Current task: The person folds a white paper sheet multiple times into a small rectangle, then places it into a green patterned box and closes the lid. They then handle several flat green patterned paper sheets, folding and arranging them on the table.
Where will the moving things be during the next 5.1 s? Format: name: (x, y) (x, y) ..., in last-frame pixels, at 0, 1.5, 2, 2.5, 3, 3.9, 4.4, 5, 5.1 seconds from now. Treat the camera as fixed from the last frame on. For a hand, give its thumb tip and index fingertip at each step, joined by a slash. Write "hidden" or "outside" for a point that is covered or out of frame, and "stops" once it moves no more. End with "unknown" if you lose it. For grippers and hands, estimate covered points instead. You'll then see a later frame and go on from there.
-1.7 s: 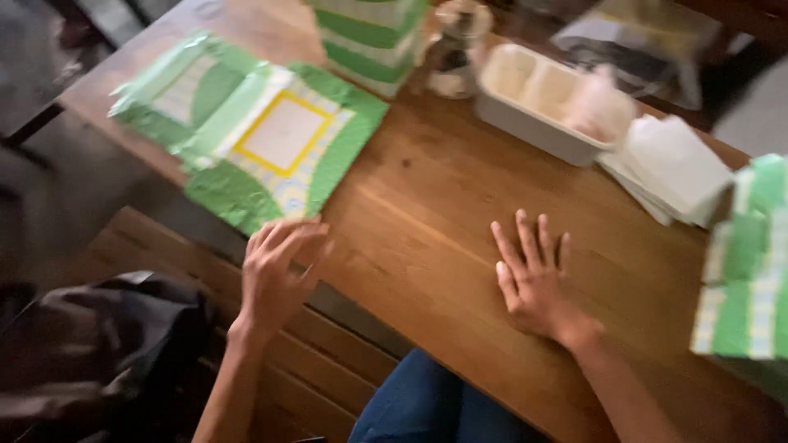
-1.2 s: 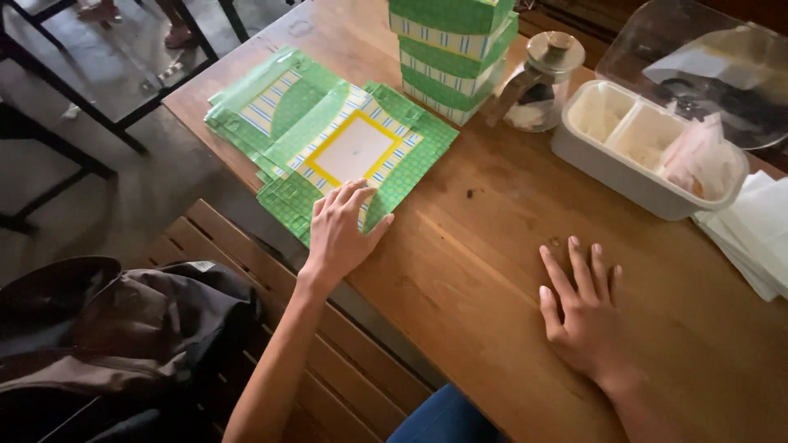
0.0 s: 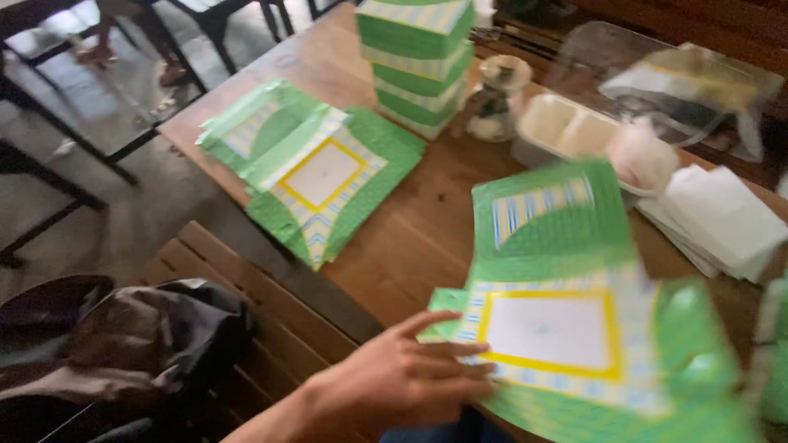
flat green patterned cardboard box blank with white inside: (564, 293) (515, 297) (495, 302) (487, 307) (493, 307) (500, 311) (493, 320) (546, 244) (557, 256)
left hand: (465, 405)/(494, 390) (477, 321)/(481, 258) (521, 343)/(529, 297) (457, 291)/(439, 242) (470, 266)/(451, 220) (437, 361)/(457, 279) (378, 317)/(427, 315) (484, 186)/(488, 137) (506, 167)/(516, 117)
right hand: (643, 278)/(603, 269) (577, 344)/(601, 313) (521, 339)/(531, 297) (573, 362)/(611, 330) (574, 345)/(606, 312) (567, 412)/(604, 364) outside (696, 426)/(696, 416) (735, 417)/outside

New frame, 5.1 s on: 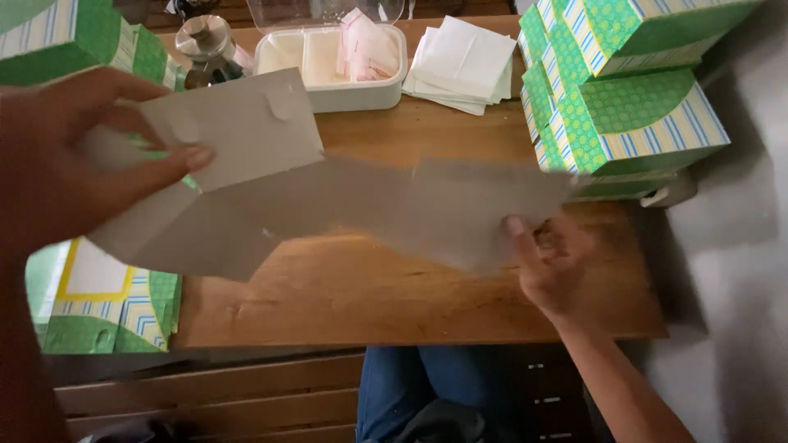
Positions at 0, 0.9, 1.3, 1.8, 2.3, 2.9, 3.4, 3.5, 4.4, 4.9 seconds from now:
flat green patterned cardboard box blank with white inside: (323, 194) (377, 247) (383, 245) (381, 247) (378, 245) (374, 246) stops
left hand: (202, 153)/(169, 98) (305, 161)/(302, 133) (368, 285)/(347, 225) (377, 287)/(343, 229) (489, 272)/(479, 205) (492, 261)/(493, 198) (482, 269)/(476, 207) (480, 266)/(472, 204) (482, 271)/(474, 207) (478, 274)/(472, 207)
right hand: (515, 220)/(527, 247) (493, 230)/(492, 226) (512, 230)/(517, 197) (513, 269)/(521, 237) (523, 277)/(534, 241) (494, 281)/(500, 237) (485, 313)/(488, 277) (488, 323)/(491, 282) (479, 223)/(480, 194) (483, 255)/(482, 222)

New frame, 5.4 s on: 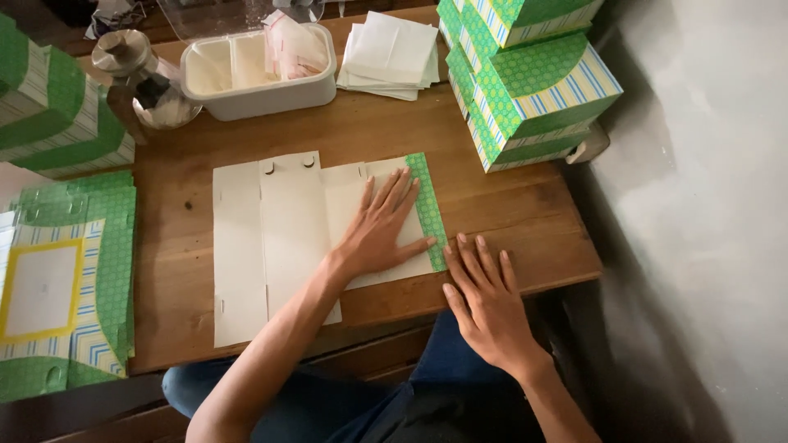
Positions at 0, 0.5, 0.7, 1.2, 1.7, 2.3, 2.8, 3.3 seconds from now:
right hand: (447, 289)/(445, 247) (439, 251)/(437, 220) (433, 232)/(433, 206) (423, 201)/(423, 174) (435, 266)/(436, 229) (440, 271)/(443, 235) (430, 210)/(429, 184) (427, 203)/(425, 175)

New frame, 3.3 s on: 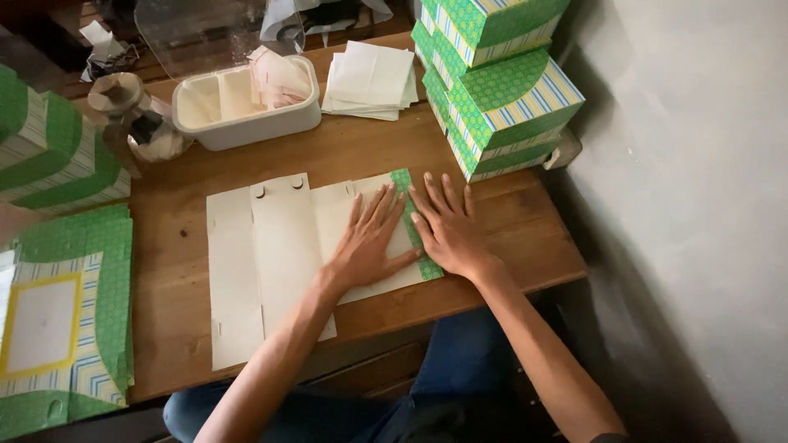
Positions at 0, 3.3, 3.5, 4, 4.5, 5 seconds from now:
left hand: (423, 257)/(404, 197) outside/(304, 427) (410, 251)/(408, 191) (419, 261)/(404, 193) (416, 258)/(396, 177) (331, 381)/(298, 295)
right hand: (413, 216)/(410, 190) (415, 233)/(414, 207) (416, 234)/(414, 209) (427, 251)/(417, 222) (421, 229)/(415, 208) (441, 240)/(434, 231)

